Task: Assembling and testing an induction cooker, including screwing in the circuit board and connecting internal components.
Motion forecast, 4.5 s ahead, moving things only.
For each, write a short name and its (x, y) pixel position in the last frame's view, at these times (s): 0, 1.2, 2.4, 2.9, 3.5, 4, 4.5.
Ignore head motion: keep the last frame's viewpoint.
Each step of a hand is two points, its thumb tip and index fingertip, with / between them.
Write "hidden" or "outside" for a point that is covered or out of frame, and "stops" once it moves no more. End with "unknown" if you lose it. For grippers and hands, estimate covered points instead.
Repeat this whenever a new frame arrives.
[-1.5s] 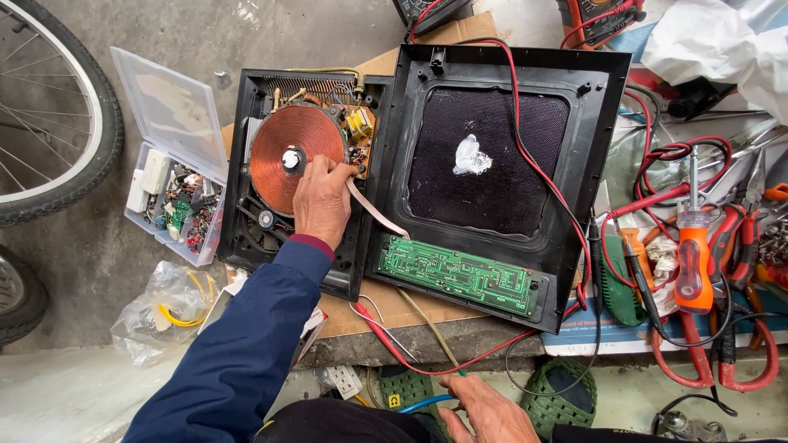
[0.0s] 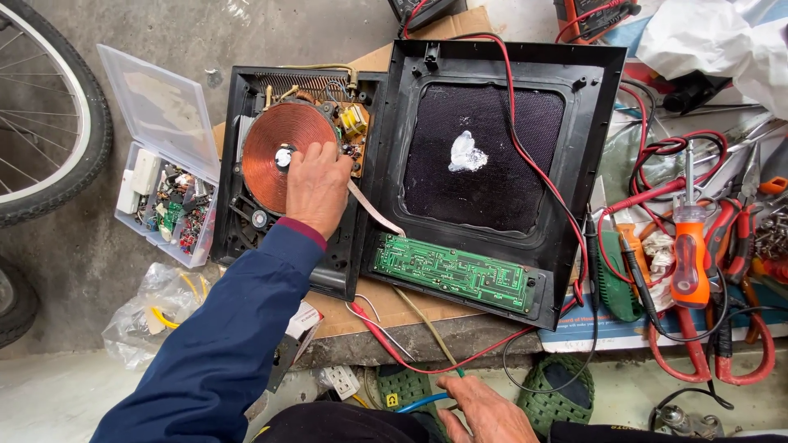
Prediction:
white ribbon cable: (373, 210) (373, 210) (373, 210) (373, 210) (349, 196) (340, 184) (344, 184)
left hand: (341, 169)/(340, 170) (341, 174)/(343, 172) (339, 171)/(344, 165) (339, 214)/(338, 196) (342, 215)/(339, 177) stops
right hand: (449, 417)/(439, 381) (449, 415)/(436, 389) (458, 409)/(445, 387) (424, 307)/(423, 293) (354, 180)/(348, 172) (346, 181)/(341, 169) (353, 179)/(346, 167)

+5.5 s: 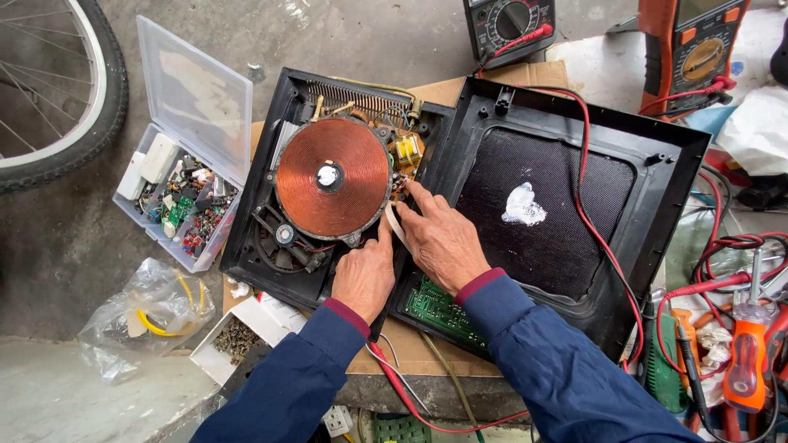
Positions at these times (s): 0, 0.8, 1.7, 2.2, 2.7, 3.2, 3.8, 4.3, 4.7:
white ribbon cable: (395, 225) (393, 218) (418, 204) (416, 206) (417, 206) (414, 204) (434, 235) (435, 234) (426, 259)
left hand: (378, 253)/(382, 214) (387, 256)/(385, 216) (396, 260)/(397, 216) (405, 255)/(401, 208) (409, 247)/(404, 204) (403, 247)/(401, 205) (404, 251)/(403, 207) (404, 247)/(404, 204) (402, 252)/(406, 213)
right hand: (406, 220)/(399, 203) (404, 218)/(397, 201) (413, 209)/(415, 199) (415, 210)/(414, 202) (415, 209)/(419, 205) (414, 210)/(417, 206) (430, 204)/(440, 219) (434, 202)/(441, 212) (437, 224)/(447, 229)

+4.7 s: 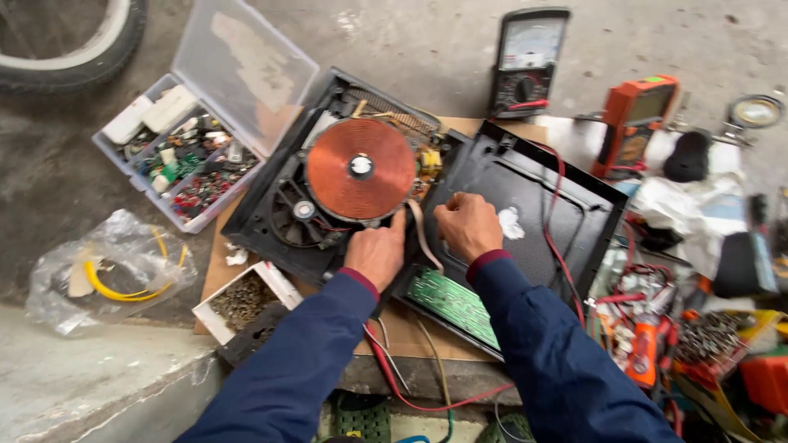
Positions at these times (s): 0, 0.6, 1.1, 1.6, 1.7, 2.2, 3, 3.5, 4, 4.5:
induction cooker top cover: (513, 246) (513, 246) (513, 246) (513, 246) (513, 246) (501, 260) (501, 271) (510, 263) (521, 183) (553, 172)
red multimeter test lead: (552, 246) (552, 246) (604, 243) (598, 256) (596, 255) (650, 244) (643, 255) (650, 257) stops
left hand: (390, 240)/(398, 208) (431, 287)/(445, 246) (462, 375)/(459, 371) (484, 327)/(457, 325) (482, 328)/(456, 328) (458, 344)/(470, 337) (434, 353)/(454, 349) (436, 344)/(456, 344) (428, 299)/(450, 310) (469, 355)/(460, 332)
right hand: (439, 214)/(441, 222) (572, 281)/(577, 275) (626, 281)/(623, 273) (607, 293)/(606, 284) (608, 294)/(606, 289) (665, 273)/(652, 270) (686, 258)/(677, 252) (604, 326)/(613, 296) (575, 237)/(589, 223) (570, 207)/(588, 197)

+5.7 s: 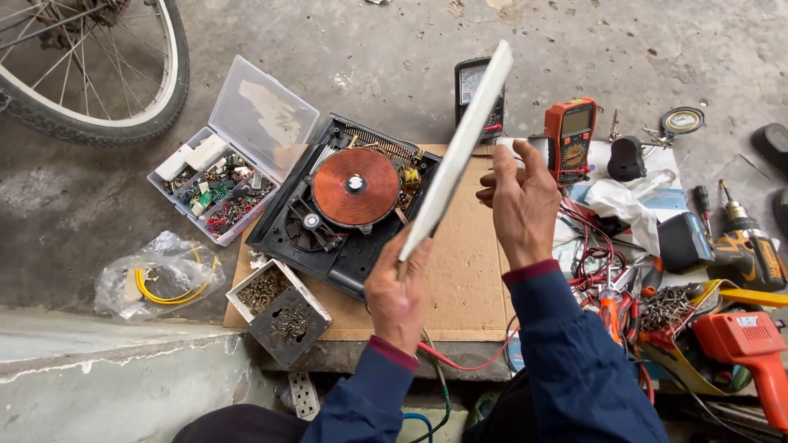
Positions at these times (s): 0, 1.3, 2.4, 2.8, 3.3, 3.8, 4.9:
induction cooker top cover: (456, 154) (392, 210) (385, 221) (381, 219) (386, 216) stops
left hand: (425, 245)/(418, 228) (312, 257)/(317, 256) (330, 287)/(322, 293) (350, 306)/(341, 295) (361, 304)/(335, 293) (391, 332)/(375, 310) (346, 397)/(345, 376)
right hand: (502, 147)/(513, 148) (463, 213)/(480, 231) (452, 220)/(462, 234) (453, 229)/(455, 233) (461, 278)/(477, 272) (454, 310)/(471, 298) (458, 333)/(467, 317)

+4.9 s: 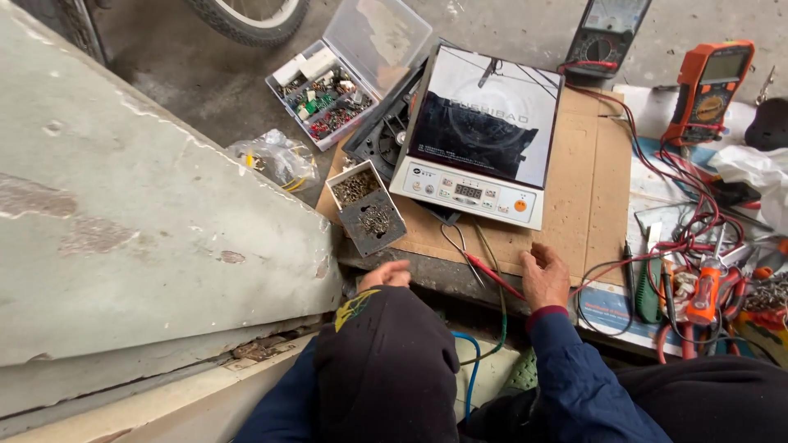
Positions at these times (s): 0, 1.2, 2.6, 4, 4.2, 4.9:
left hand: (411, 281)/(412, 268) (321, 353)/(323, 344) (444, 208)/(438, 204) (459, 211)/(449, 198) (455, 222)/(451, 209) (337, 366)/(339, 346)
right hand: (523, 253)/(534, 243) (418, 315)/(425, 305) (544, 218)/(549, 223) (543, 224)/(553, 223) (552, 218)/(567, 210) (424, 326)/(420, 314)

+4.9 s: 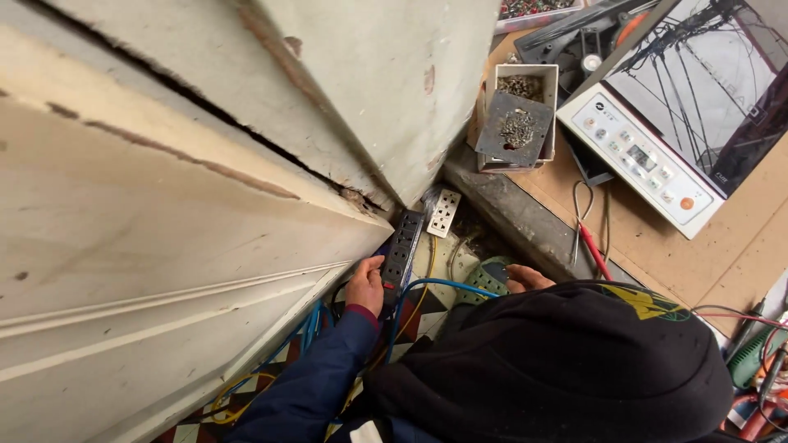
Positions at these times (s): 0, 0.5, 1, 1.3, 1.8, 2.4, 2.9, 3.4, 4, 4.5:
power plug with cord: hidden (463, 248) (460, 247) (460, 240) (475, 265) (498, 274) (486, 274) stops
white power strip: (443, 213) (443, 213) (443, 213) (443, 213) (443, 213) (450, 215) (463, 244) (482, 249) stops
left hand: (375, 274)/(384, 258) (427, 259)/(435, 250) (458, 253)/(451, 248) (453, 265)/(448, 270) (477, 300)/(467, 301) (456, 226)/(434, 206) (478, 231)/(458, 226) (489, 245)/(483, 227) (490, 253)/(485, 233) (492, 257)/(488, 236)
right hand: (482, 284)/(481, 271) (488, 285)/(490, 272) (501, 290)/(502, 279) (501, 288)/(497, 280) (469, 277)/(471, 273) (489, 284)/(485, 279) (482, 282)/(475, 287) (480, 280)/(476, 297) stops

